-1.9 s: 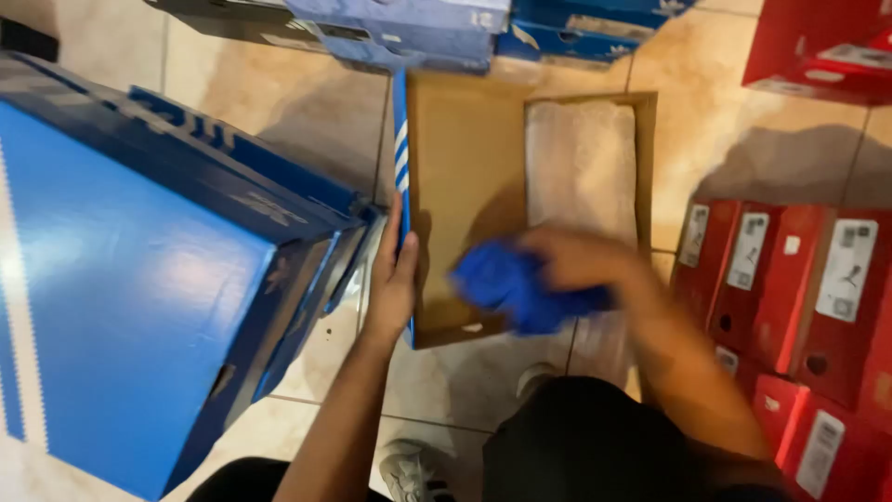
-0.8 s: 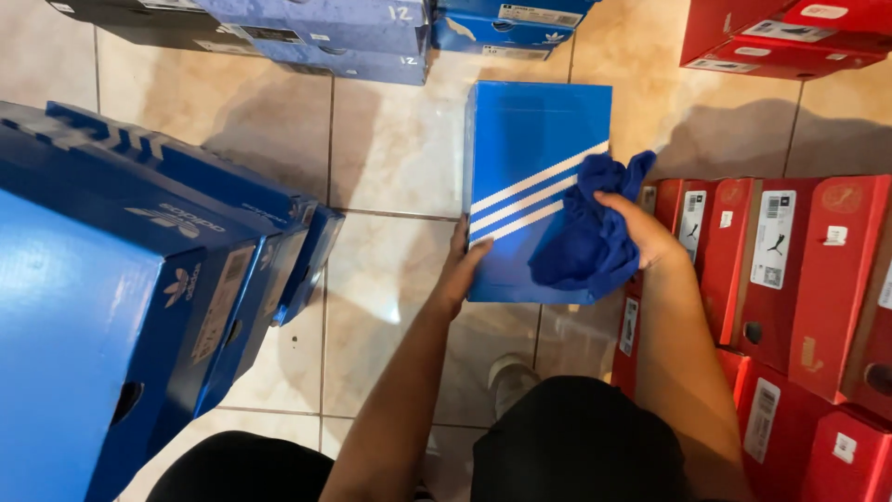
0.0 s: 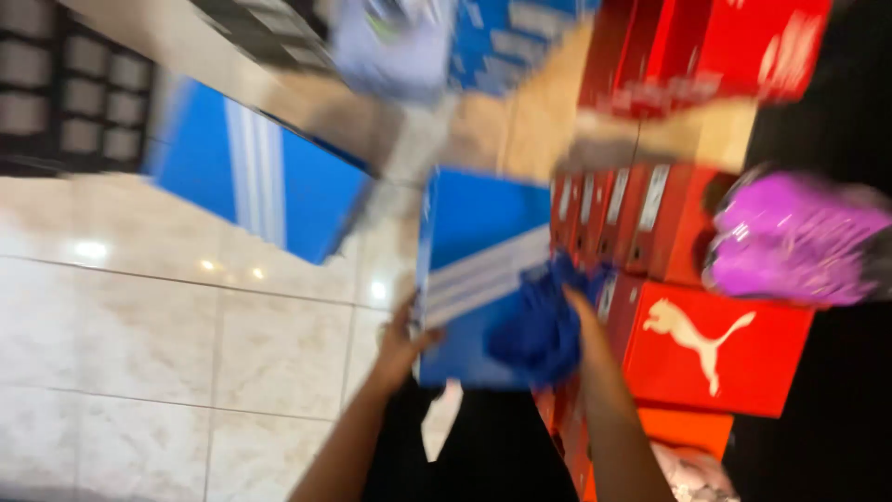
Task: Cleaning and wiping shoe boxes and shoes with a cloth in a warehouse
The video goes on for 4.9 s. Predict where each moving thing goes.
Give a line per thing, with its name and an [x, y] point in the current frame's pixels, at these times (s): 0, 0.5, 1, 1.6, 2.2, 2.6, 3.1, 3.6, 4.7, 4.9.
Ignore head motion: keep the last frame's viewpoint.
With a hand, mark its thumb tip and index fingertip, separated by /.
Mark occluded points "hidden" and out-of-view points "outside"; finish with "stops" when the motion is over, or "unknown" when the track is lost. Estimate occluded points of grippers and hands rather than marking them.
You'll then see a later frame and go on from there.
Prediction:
blue cloth: [544, 323] outside [472, 477] [487, 355] [548, 364] [723, 272] [713, 167] [612, 105] [533, 70] [529, 53]
blue Adidas shoe box: [485, 279] outside [261, 460] [220, 340] [511, 158] [766, 81] [689, 40] [602, 39] outside outside
left hand: [438, 335]/[416, 293] outside outside [175, 472]/[189, 419] [409, 242]/[393, 156] [755, 80]/[696, 69] [676, 61]/[640, 82] [582, 74]/[555, 76] [522, 32]/[489, 41] [500, 30]/[467, 38]
right hand: [570, 292]/[544, 296] outside [460, 469]/[464, 467] [445, 324]/[445, 313] [567, 348]/[577, 293] [758, 250]/[740, 235] [767, 124]/[731, 144] [640, 49]/[628, 82] [554, 23]/[536, 35] [553, 3]/[529, 20]

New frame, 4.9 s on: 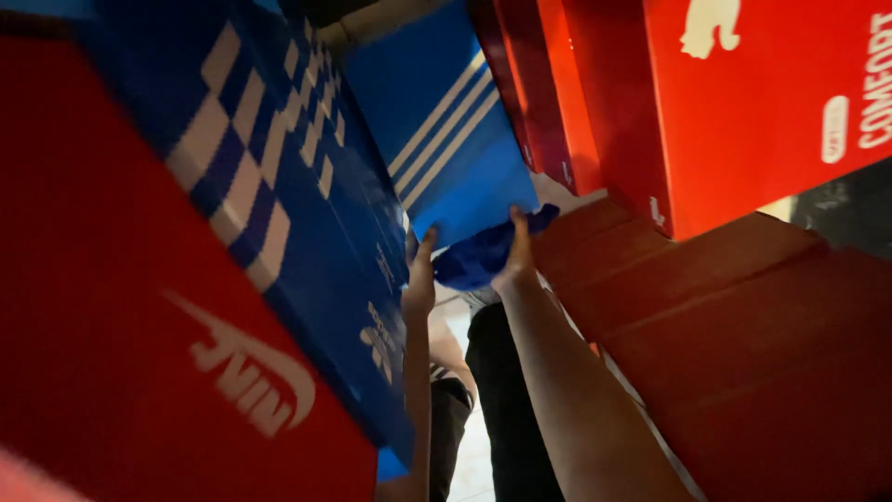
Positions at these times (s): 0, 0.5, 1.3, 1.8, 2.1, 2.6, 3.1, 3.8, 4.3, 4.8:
blue cloth: [481, 255] [491, 265] [529, 248] [516, 226] [520, 275] [425, 311] [426, 382] outside outside outside
blue Adidas shoe box: [443, 128] [473, 121] [547, 124] [526, 105] outside stops
blue Adidas shoe box: [222, 357] [222, 357] [222, 357] [222, 357] [222, 357] [222, 357] [347, 313] outside outside outside
left hand: [434, 226]/[413, 218] [462, 282]/[457, 268] [436, 359]/[439, 350] [465, 351]/[469, 347] [465, 340]/[472, 340] [309, 330]/[260, 327] [309, 367]/[320, 363] outside outside [843, 450]/[750, 362]
right hand: [511, 196]/[497, 201] [505, 248]/[504, 252] [554, 225]/[552, 232] [525, 190]/[534, 197] [522, 247]/[529, 254] [411, 325]/[427, 295] [387, 384]/[410, 356] outside outside outside

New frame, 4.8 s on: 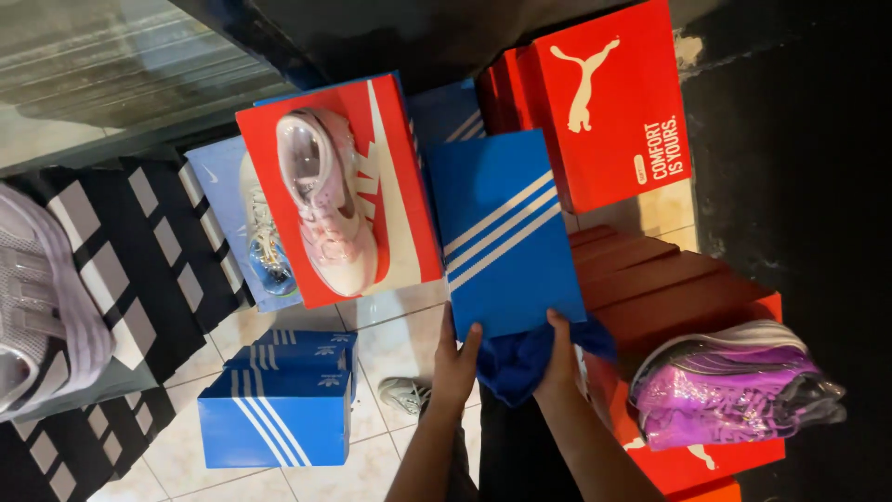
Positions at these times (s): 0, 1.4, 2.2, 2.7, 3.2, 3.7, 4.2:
blue cloth: [523, 360] [414, 331] [248, 422] [406, 443] [489, 373] [601, 278] [535, 210]
blue Adidas shoe box: [505, 234] hidden hidden hidden [332, 137] [332, 137] hidden
blue Adidas shoe box: [275, 425] [275, 425] [277, 402] [346, 450] [539, 344] [506, 178] [450, 171]
left hand: [480, 322]/[445, 300] [302, 377]/[300, 364] [189, 498]/[198, 491] outside outside/[319, 390] [435, 292]/[416, 285] [428, 252]/[403, 264]
right hand: [546, 284]/[535, 318] [390, 340]/[400, 315] [219, 464]/[249, 420] [388, 474]/[391, 443] unknown

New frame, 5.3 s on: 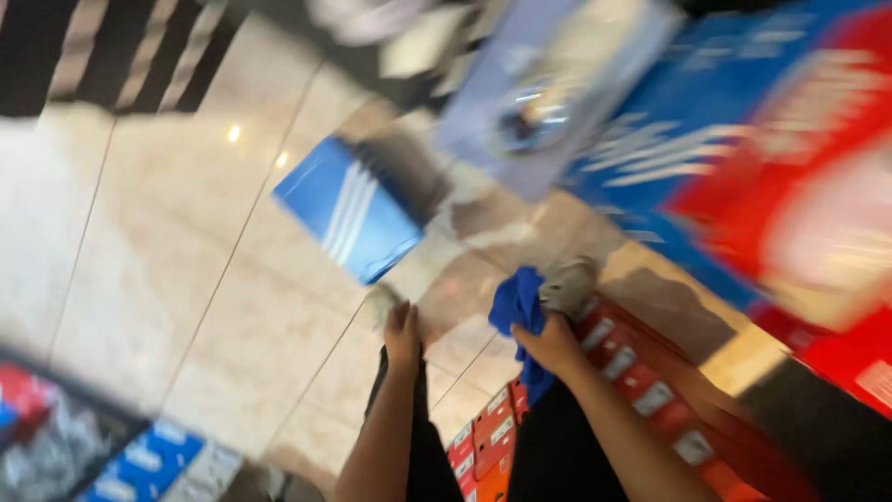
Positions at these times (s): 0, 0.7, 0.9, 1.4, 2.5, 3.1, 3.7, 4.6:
blue cloth: [521, 321] [405, 239] [418, 282] outside outside [891, 405] [452, 284] [432, 384]
blue Adidas shoe box: [347, 213] [336, 236] [331, 262] outside outside outside hidden hidden
blue Adidas shoe box: hidden hidden [365, 225] [365, 225] [365, 225] [365, 225] [365, 225] [377, 323]
left hand: [413, 310]/[406, 303] [334, 258]/[320, 257] [335, 302]/[312, 286] outside/[491, 453] [804, 379]/[765, 311] [683, 397]/[687, 370] [332, 288]/[318, 283] [297, 400]/[264, 355]
right hand: [515, 329]/[524, 332] [376, 251]/[396, 232] [383, 296]/[409, 274] outside outside [871, 395]/[873, 389] [429, 298]/[444, 280] [398, 373]/[420, 345]

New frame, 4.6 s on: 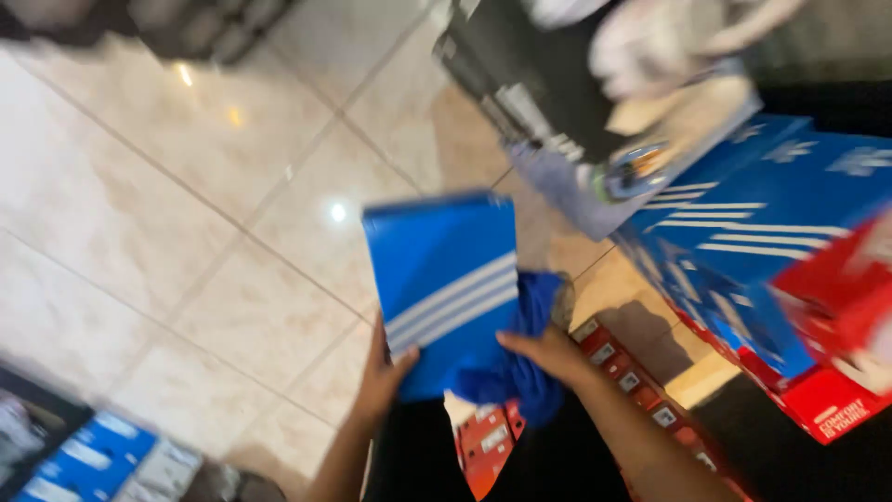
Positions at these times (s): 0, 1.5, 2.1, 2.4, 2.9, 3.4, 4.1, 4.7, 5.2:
blue cloth: [523, 356] outside outside outside outside outside outside outside outside
blue Adidas shoe box: [446, 296] [876, 352] [885, 306] stops
left hand: [419, 348]/[384, 306] outside outside outside outside outside outside outside outside
right hand: [500, 342]/[510, 322] outside outside outside outside outside outside outside outside

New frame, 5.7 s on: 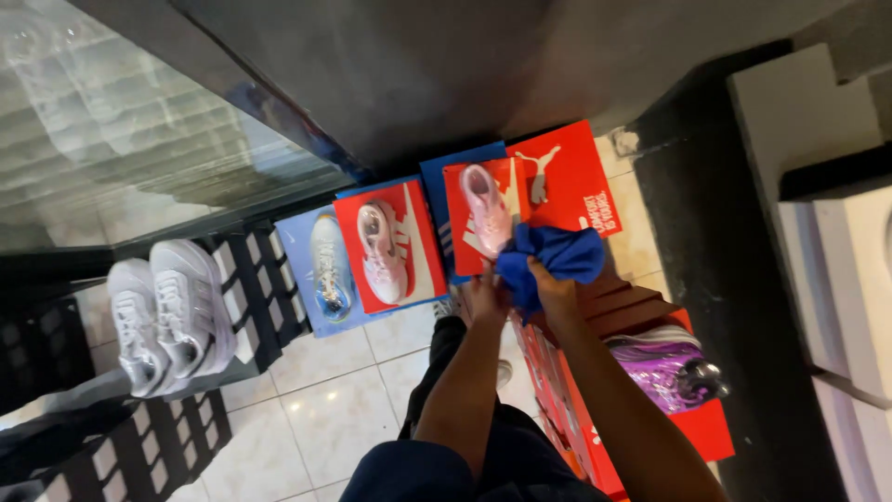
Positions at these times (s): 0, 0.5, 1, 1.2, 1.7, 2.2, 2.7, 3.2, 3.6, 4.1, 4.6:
blue cloth: [551, 261] [534, 235] [530, 259] [478, 288] [410, 290] [360, 312] [379, 311] [336, 377] [247, 346] [312, 323] [272, 405]
small red Nike shoe box: [484, 216] [478, 212] [455, 238] stops
small pink shoe: [485, 209] [478, 209] [459, 223] stops
pink and white Nike sneaker: [382, 252] [382, 252] [382, 252] [366, 256] [392, 249] [386, 311] [336, 244] [293, 233] [257, 219] [273, 239] [268, 237]
left hand: [487, 261]/[481, 265] [504, 279]/[497, 276] [402, 283]/[379, 272] [350, 287]/[331, 281] [383, 281]/[367, 264] [316, 328]/[318, 286] [242, 356]/[212, 297] [213, 359]/[173, 306] [181, 401]/[112, 340] [134, 386]/[136, 318] [173, 439]/[129, 345]
right hand: [524, 252]/[547, 247] [511, 244]/[534, 235] [510, 265]/[527, 245] [475, 297]/[486, 271] [400, 295]/[422, 277] [319, 363]/[335, 275] [333, 357]/[321, 276] [323, 347]/[290, 313] [248, 417]/[194, 371] [273, 350]/[270, 313] [242, 413]/[196, 393]

